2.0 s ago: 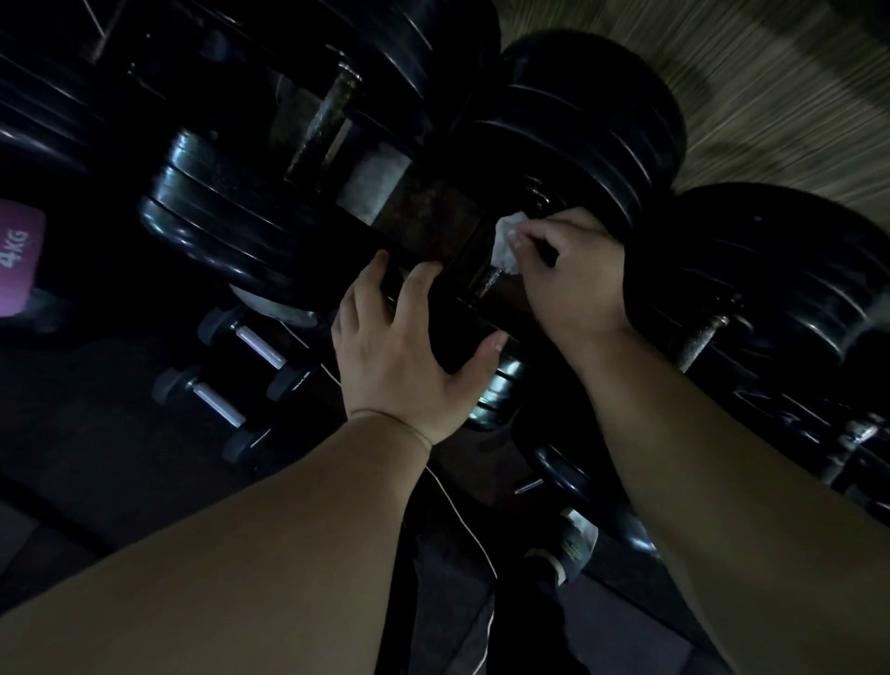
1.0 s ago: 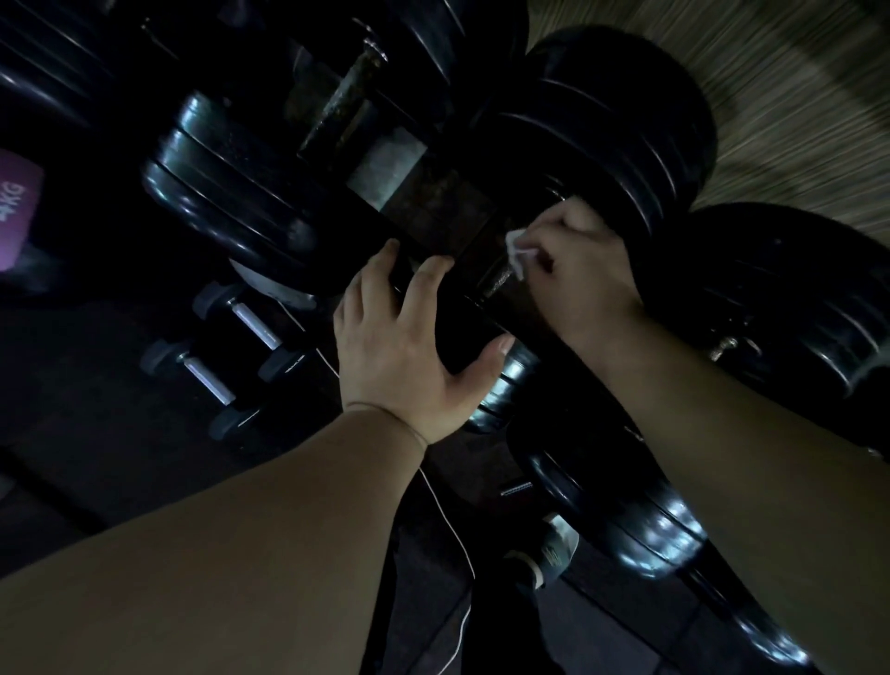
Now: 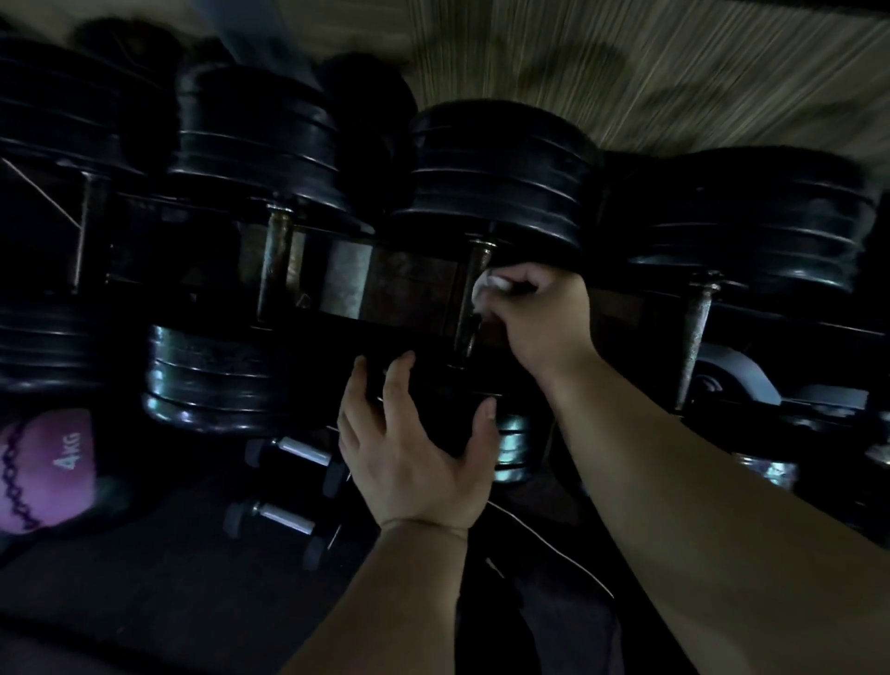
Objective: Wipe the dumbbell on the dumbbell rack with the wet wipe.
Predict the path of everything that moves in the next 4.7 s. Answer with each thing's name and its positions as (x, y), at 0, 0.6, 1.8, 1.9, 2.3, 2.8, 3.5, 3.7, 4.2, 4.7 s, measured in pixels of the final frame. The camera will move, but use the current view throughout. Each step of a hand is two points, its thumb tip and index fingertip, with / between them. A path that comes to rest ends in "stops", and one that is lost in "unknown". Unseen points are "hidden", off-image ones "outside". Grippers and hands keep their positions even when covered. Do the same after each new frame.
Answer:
white wet wipe: (488, 287) (468, 318) (852, 588) outside hidden hidden (100, 482) (195, 390) (270, 297) (264, 254)
left hand: (487, 396)/(406, 358) (486, 397)/(407, 358) outside outside unknown
right hand: (485, 289)/(486, 285) (462, 319)/(457, 316) (875, 524)/(883, 369) unknown

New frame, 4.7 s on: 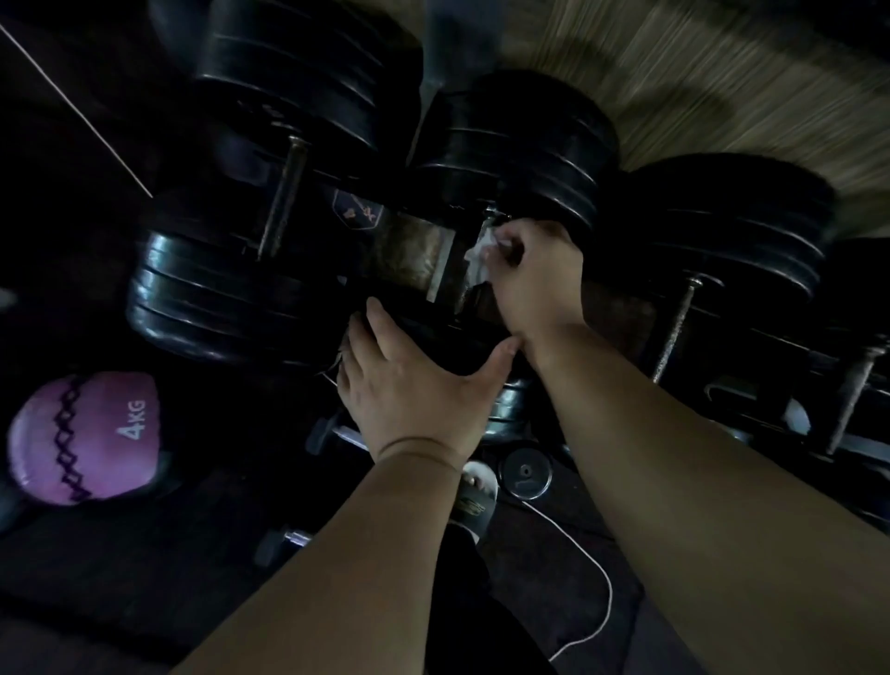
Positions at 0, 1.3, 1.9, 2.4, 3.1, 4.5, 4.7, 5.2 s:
white wet wipe: (481, 256) (483, 280) (463, 270) (451, 294) (450, 300) (478, 265) (473, 260) (483, 263)
left hand: (517, 340)/(366, 299) (503, 333)/(365, 301) stops
right hand: (490, 247)/(494, 236) (489, 276)/(486, 268) (461, 258)/(459, 254) (462, 292)/(455, 289) (479, 294)/(451, 292) (492, 257)/(477, 254) (467, 251)/(471, 251) (493, 265)/(495, 243)

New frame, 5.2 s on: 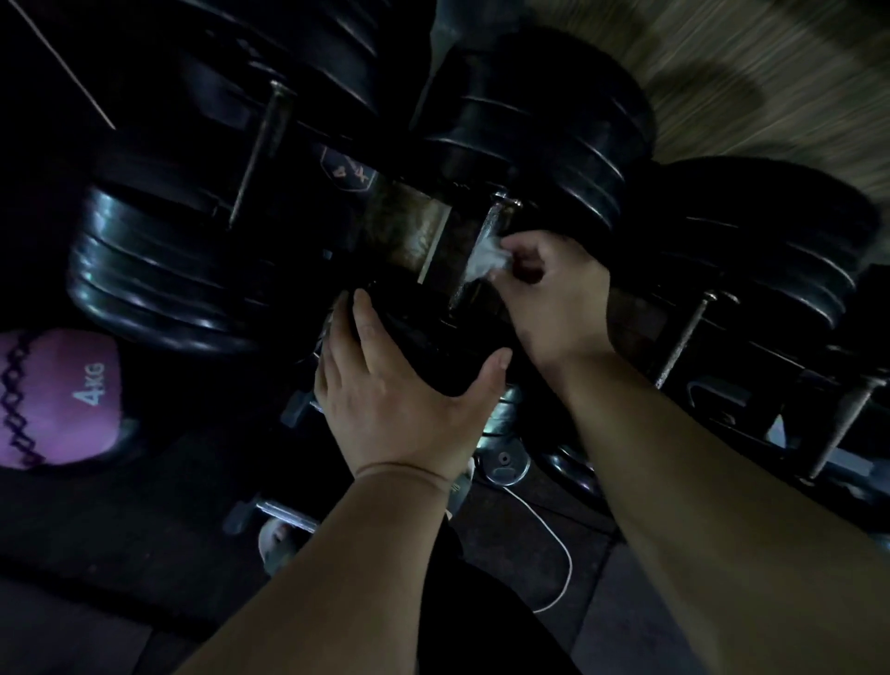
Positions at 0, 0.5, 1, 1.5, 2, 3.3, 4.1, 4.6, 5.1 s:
white wet wipe: (487, 256) (484, 243) (486, 247) (476, 277) (451, 266) (247, 189) (237, 151) (246, 153) (233, 207)
left hand: (502, 346)/(356, 292) (502, 345)/(358, 292) (501, 346)/(356, 292) (503, 348)/(354, 288) (360, 303)/(279, 248) (217, 224)/(141, 174) (214, 228)/(142, 177) stops
right hand: (498, 260)/(503, 235) (492, 245)/(490, 226) (497, 250)/(492, 225) (486, 276)/(482, 264) (462, 273)/(453, 244) (257, 175)/(254, 169) (256, 143)/(238, 130) (259, 151)/(259, 143) (252, 209)/(235, 191)

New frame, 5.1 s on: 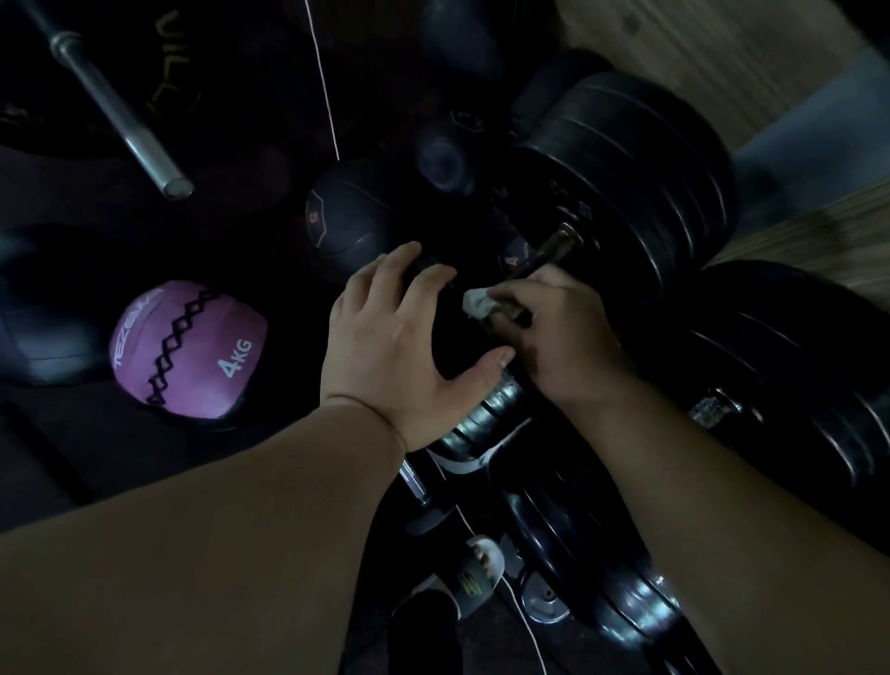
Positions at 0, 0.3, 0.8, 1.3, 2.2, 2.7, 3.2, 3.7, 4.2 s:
white wet wipe: (481, 303) (481, 301) (515, 310) (537, 259) (495, 277) (489, 282) (496, 283) (536, 253) (574, 319)
right hand: (497, 313)/(489, 291) (496, 316)/(486, 293) (523, 308)/(519, 290) (556, 262)/(559, 242) (509, 269)/(515, 276) (483, 281)/(488, 272) (508, 286)/(494, 275) (550, 257)/(543, 252) (586, 330)/(585, 323)

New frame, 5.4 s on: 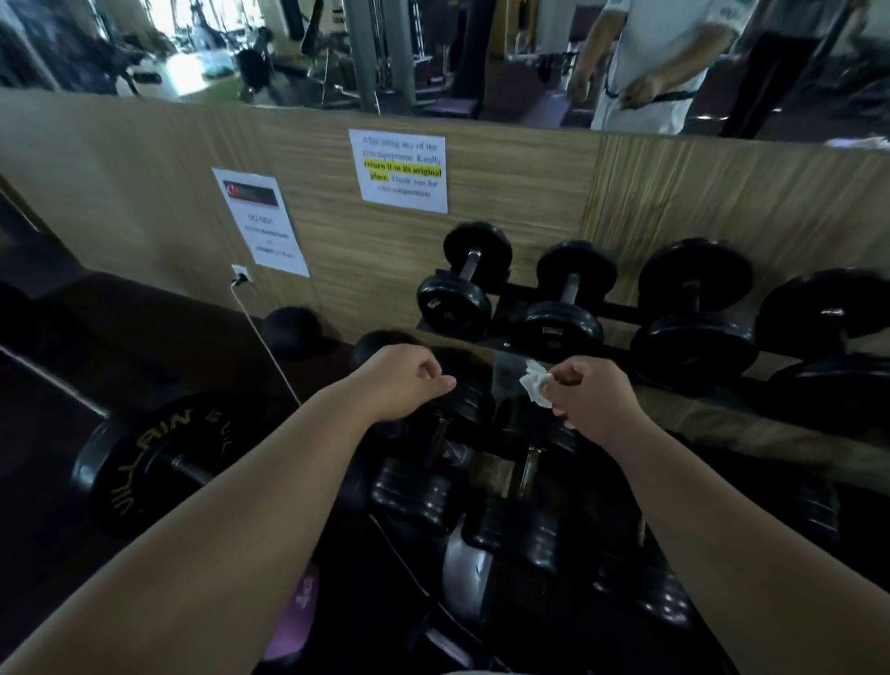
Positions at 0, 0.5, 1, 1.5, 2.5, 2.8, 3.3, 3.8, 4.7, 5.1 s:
white wet wipe: (535, 383) (526, 304) (464, 268) (468, 256) (465, 258) (460, 264) (459, 273) (460, 273) (470, 266) (465, 274)
left hand: (453, 378)/(440, 377) (460, 299)/(449, 296) (446, 279)/(445, 280) (447, 282)/(444, 283) (445, 279)/(443, 281) (443, 279)/(442, 278) (444, 280)/(442, 281) (444, 281)/(441, 278) (445, 276)/(446, 285) (447, 277)/(447, 284)
right hand: (543, 377)/(548, 385) (529, 300)/(535, 305) (468, 264)/(471, 268) (473, 252)/(477, 251) (466, 256)/(466, 256) (458, 266)/(460, 266) (459, 272)/(456, 273) (468, 274)/(462, 271) (475, 271)/(472, 265) (461, 281)/(467, 276)

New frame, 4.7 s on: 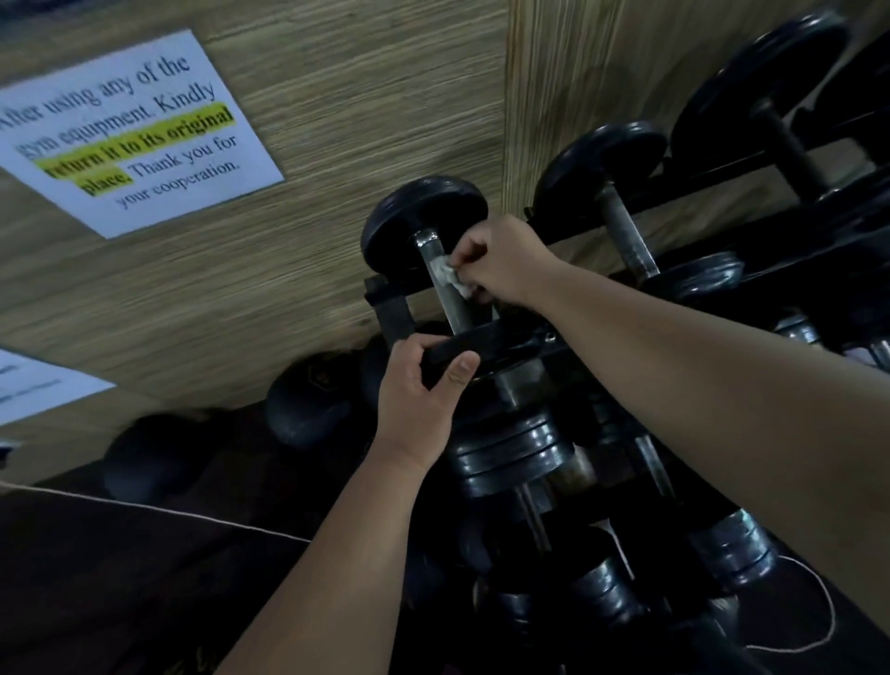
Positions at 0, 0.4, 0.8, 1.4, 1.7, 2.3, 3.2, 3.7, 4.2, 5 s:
white wet wipe: (452, 276) (460, 297) (444, 266) (545, 271) (702, 233) outside (643, 209) (616, 214) (648, 251) (633, 224)
left hand: (476, 348)/(456, 343) (477, 344)/(458, 343) (475, 349)/(456, 346) (491, 339)/(477, 321) (698, 266)/(676, 188) outside (656, 196)/(639, 214) (606, 212)/(611, 206) (649, 254)/(645, 252) (643, 218)/(635, 222)
right hand: (466, 278)/(458, 273) (466, 316)/(462, 297) (454, 279)/(457, 274) (552, 271)/(556, 266) (705, 220)/(726, 204) outside (661, 286)/(741, 233) (640, 303)/(752, 241) (631, 291)/(747, 241) (623, 293)/(743, 240)

